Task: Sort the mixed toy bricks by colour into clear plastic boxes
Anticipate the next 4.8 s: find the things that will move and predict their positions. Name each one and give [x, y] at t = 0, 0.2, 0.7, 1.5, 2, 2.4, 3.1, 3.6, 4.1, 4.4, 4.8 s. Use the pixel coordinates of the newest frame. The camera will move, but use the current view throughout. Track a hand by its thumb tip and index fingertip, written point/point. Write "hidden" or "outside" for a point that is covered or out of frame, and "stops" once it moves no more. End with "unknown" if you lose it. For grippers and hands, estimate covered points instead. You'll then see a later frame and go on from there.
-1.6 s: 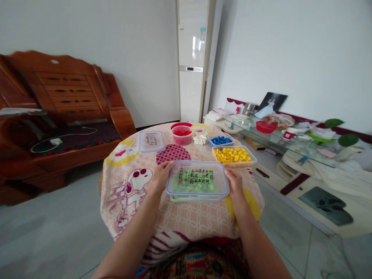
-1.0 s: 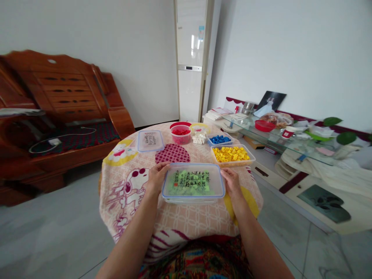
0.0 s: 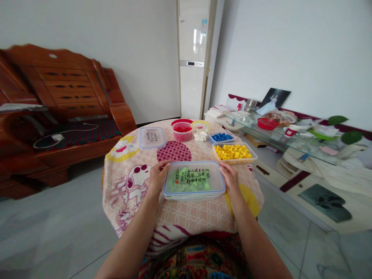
left hand: [171, 165]/[172, 163] [171, 165]/[172, 163] [171, 165]/[173, 163] [171, 166]/[172, 164] [172, 166]/[172, 165] [172, 165]/[173, 165] [172, 166]/[171, 167] [181, 163]/[184, 160] [191, 164]/[196, 164] stops
right hand: [219, 168]/[218, 164] [220, 168]/[218, 163] [195, 174]/[193, 161] [189, 180]/[188, 168] [189, 180]/[189, 168] [189, 179]/[189, 166] [189, 180]/[189, 167] [188, 180]/[189, 168] [186, 191]/[189, 173] [183, 201]/[188, 173] [182, 200]/[188, 173]

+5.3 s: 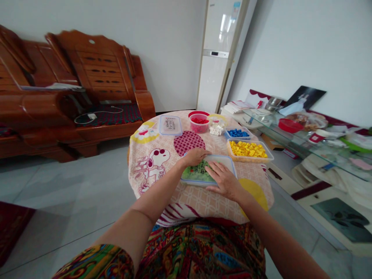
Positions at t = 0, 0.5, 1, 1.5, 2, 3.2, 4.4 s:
clear box of green bricks: [206, 173] [207, 173] [208, 173] [207, 173] [207, 172] [209, 172] [241, 179]
blue-rimmed clear lid with calligraphy: [208, 169] [208, 169] [208, 169] [207, 169] [208, 168] [210, 169] [242, 176]
left hand: [206, 156]/[211, 156] [215, 160]/[217, 158] [213, 161]/[216, 153] [192, 157]/[194, 150] [192, 158]/[191, 148] [186, 161]/[184, 167] [215, 172]/[216, 171]
right hand: [206, 188]/[205, 169] [213, 188]/[208, 171] [211, 191]/[208, 172] [228, 167]/[230, 156] [228, 167]/[231, 155] [235, 172]/[233, 167] [263, 170]/[262, 167]

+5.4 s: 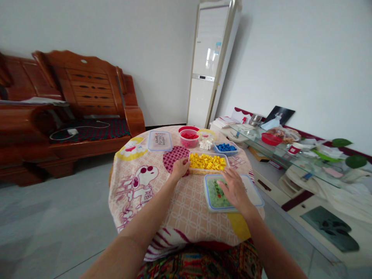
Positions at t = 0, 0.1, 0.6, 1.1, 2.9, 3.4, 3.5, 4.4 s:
clear box of green bricks: [232, 194] [233, 194] [233, 182] [235, 170] stops
blue-rimmed clear lid with calligraphy: [232, 191] [234, 191] [233, 179] [236, 167] stops
clear box of yellow bricks: [208, 164] [208, 163] [195, 165] [192, 182] [189, 187] stops
blue-rimmed clear lid with calligraphy: [160, 140] [160, 140] [160, 140] [160, 140] [187, 177] [190, 181] stops
left hand: [188, 162]/[190, 162] [188, 163]/[190, 162] [174, 170]/[179, 167] [167, 177]/[170, 172] unknown
right hand: [219, 181]/[218, 172] [214, 190]/[214, 178] [230, 201]/[220, 188] [232, 185]/[224, 174] [220, 183]/[213, 177] [219, 184]/[217, 177] [219, 184]/[218, 177] [210, 179]/[210, 171]

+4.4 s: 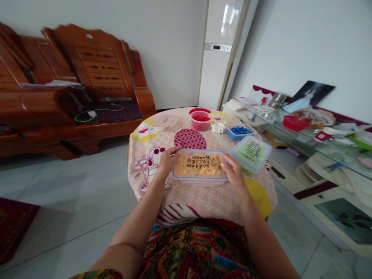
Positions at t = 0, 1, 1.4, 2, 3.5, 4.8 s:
left hand: [179, 153]/[181, 147] [178, 154]/[184, 148] [197, 150]/[200, 152] [203, 151]/[202, 154] [203, 151]/[207, 151] [180, 159]/[177, 162]
right hand: [222, 163]/[221, 154] [198, 171]/[200, 158] [198, 172]/[199, 158] [197, 172]/[200, 158] [196, 182]/[198, 162] [196, 182]/[197, 163]

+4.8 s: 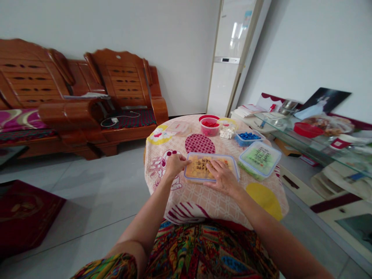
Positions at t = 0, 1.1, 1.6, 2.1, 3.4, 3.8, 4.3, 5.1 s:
right hand: [205, 183]/[206, 165] [204, 183]/[206, 165] [204, 181]/[206, 165] [235, 169]/[234, 166] [234, 171]/[231, 170] [233, 172]/[230, 171] [233, 174]/[230, 170] [232, 166]/[229, 165]

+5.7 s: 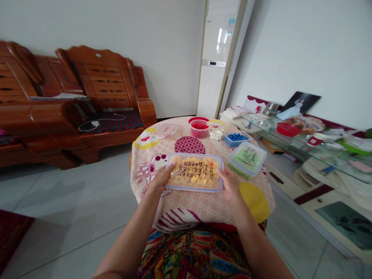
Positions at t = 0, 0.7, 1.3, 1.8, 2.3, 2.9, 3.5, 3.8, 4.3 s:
clear box of yellow bricks: [194, 174] [194, 176] [194, 179] [204, 167] [254, 160] [255, 158] [252, 155] stops
blue-rimmed clear lid with calligraphy: [194, 171] [194, 174] [194, 177] [204, 164] [254, 155] [255, 153] [252, 151] stops
left hand: [177, 162]/[180, 166] [179, 164]/[179, 166] [179, 165]/[179, 167] [182, 156]/[187, 159] [199, 162]/[197, 161] [199, 165]/[197, 164] [218, 147]/[219, 143] [230, 142]/[233, 140] [231, 141]/[231, 141]

